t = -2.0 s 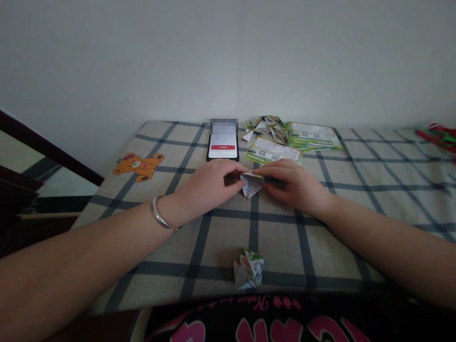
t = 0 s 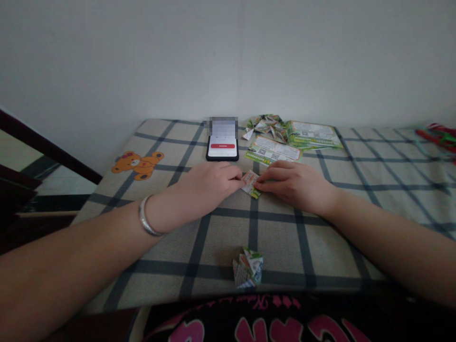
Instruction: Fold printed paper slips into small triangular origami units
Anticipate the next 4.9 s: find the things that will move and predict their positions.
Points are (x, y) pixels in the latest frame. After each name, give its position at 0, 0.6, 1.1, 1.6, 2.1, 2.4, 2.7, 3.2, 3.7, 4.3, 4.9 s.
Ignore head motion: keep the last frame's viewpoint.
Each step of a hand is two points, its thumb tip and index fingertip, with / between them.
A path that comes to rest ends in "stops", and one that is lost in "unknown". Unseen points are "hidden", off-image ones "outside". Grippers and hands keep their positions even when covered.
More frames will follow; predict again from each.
left hand: (236, 185)/(242, 184) (237, 186)/(239, 187) (239, 189)/(242, 189) (239, 198)/(242, 182) (240, 204)/(250, 179) (236, 204)/(243, 187) (234, 197)/(241, 190) (237, 193)/(239, 186) (242, 187)/(238, 184) (243, 183)/(235, 185) (240, 181)/(234, 183)
right hand: (266, 190)/(254, 189) (268, 188)/(253, 189) (271, 188)/(252, 185) (268, 187)/(254, 187) (266, 191)/(260, 191) (268, 193)/(263, 192) (269, 191)/(265, 191) (266, 189)/(262, 187) (266, 188)/(262, 185) (266, 182)/(269, 184) (264, 183)/(271, 188)

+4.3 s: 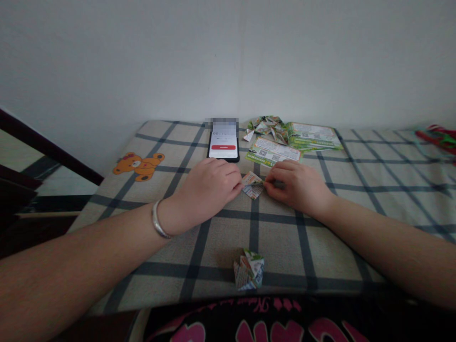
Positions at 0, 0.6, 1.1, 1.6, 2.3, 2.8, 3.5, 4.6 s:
left hand: (245, 185)/(236, 187) (241, 183)/(235, 185) (240, 185)/(235, 189) (246, 188)/(235, 190) (245, 185)/(236, 187) (243, 186)/(235, 188) (243, 185)/(245, 180) (235, 194)/(245, 192)
right hand: (267, 183)/(270, 186) (265, 185)/(272, 189) (263, 184)/(270, 188) (262, 192)/(258, 193) (260, 187)/(260, 187) (259, 186)/(257, 185) (259, 186)/(256, 185) (271, 190)/(257, 191)

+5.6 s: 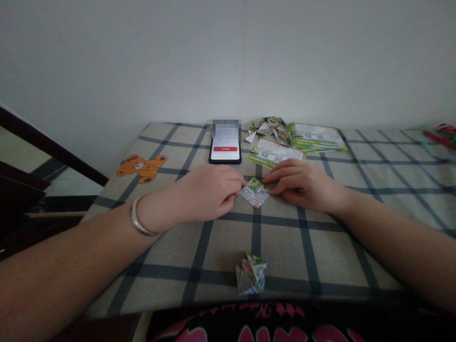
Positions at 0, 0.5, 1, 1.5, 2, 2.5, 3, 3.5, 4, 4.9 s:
folded green and white printed paper slip: (254, 193) (255, 193) (255, 194) (254, 195) (261, 185) (260, 192) (260, 199) (256, 198) (260, 194) (258, 194)
left hand: (235, 196)/(240, 197) (245, 194)/(252, 183) (247, 192)/(252, 179) (248, 196)/(245, 185) (250, 184)/(252, 183) (257, 198)/(255, 193) (252, 196)/(249, 199) (243, 192)/(247, 201) (249, 198)/(250, 199) (251, 200)/(244, 197)
right hand: (279, 193)/(272, 198) (271, 195)/(267, 190) (271, 190)/(265, 190) (267, 194)/(262, 186) (272, 192)/(268, 189) (272, 198)/(269, 199) (267, 204)/(258, 194) (267, 208)/(255, 191) (264, 215)/(261, 191) (269, 204)/(263, 198)

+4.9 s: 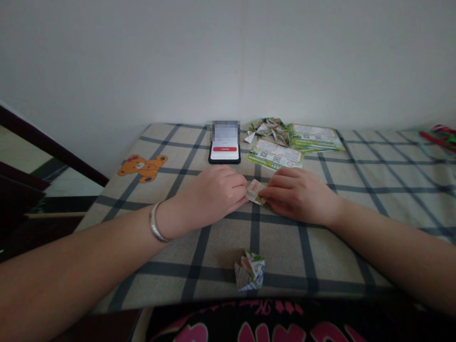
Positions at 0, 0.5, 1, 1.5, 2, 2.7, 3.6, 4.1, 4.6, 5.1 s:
left hand: (249, 198)/(243, 195) (246, 193)/(238, 195) (248, 190)/(240, 193) (248, 190)/(238, 194) (247, 189)/(244, 184) (251, 192)/(253, 189) (248, 195)/(257, 192) (246, 195)/(255, 193) (242, 197)/(248, 199) unknown
right hand: (267, 202)/(261, 196) (267, 191)/(262, 190) (265, 187)/(263, 186) (265, 189)/(263, 188) (265, 187)/(261, 186) (269, 195)/(260, 194) (270, 197)/(263, 196) (276, 198)/(267, 197) (282, 198)/(269, 198) (276, 202)/(260, 198)

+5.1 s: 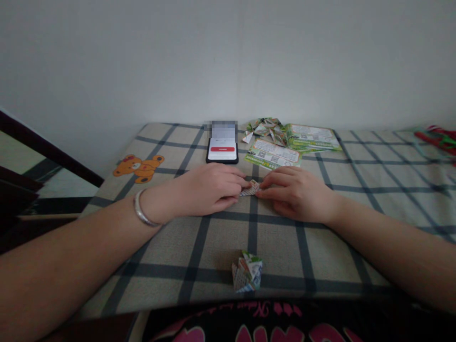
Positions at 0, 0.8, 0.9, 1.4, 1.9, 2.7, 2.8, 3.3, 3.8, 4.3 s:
right hand: (272, 202)/(256, 197) (262, 192)/(256, 187) (263, 192)/(257, 187) (263, 193)/(258, 191) (260, 195)/(261, 190) (263, 191)/(260, 186) (263, 190)/(260, 185) (259, 192)/(254, 183) (257, 191)/(257, 187) (260, 187)/(263, 189)

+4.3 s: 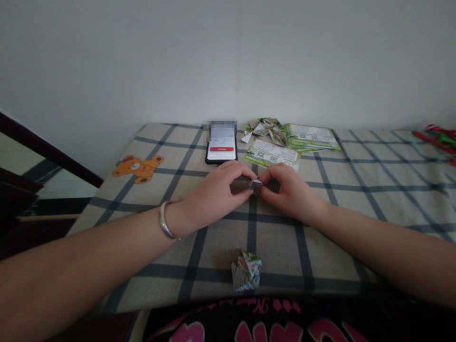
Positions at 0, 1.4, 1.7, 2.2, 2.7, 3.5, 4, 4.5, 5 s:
left hand: (250, 189)/(255, 181) (248, 189)/(248, 177) (254, 192)/(253, 189) (253, 196)/(262, 184) (247, 190)/(250, 188) (247, 188)/(241, 189) (246, 187)/(246, 180) (252, 194)/(250, 187) (246, 183)/(243, 184)
right hand: (259, 188)/(263, 189) (260, 186)/(262, 185) (266, 178)/(263, 178) (259, 183)/(268, 170) (263, 192)/(260, 189) (259, 189)/(265, 190) (258, 189)/(254, 184) (258, 184)/(259, 186) (258, 187)/(262, 186)

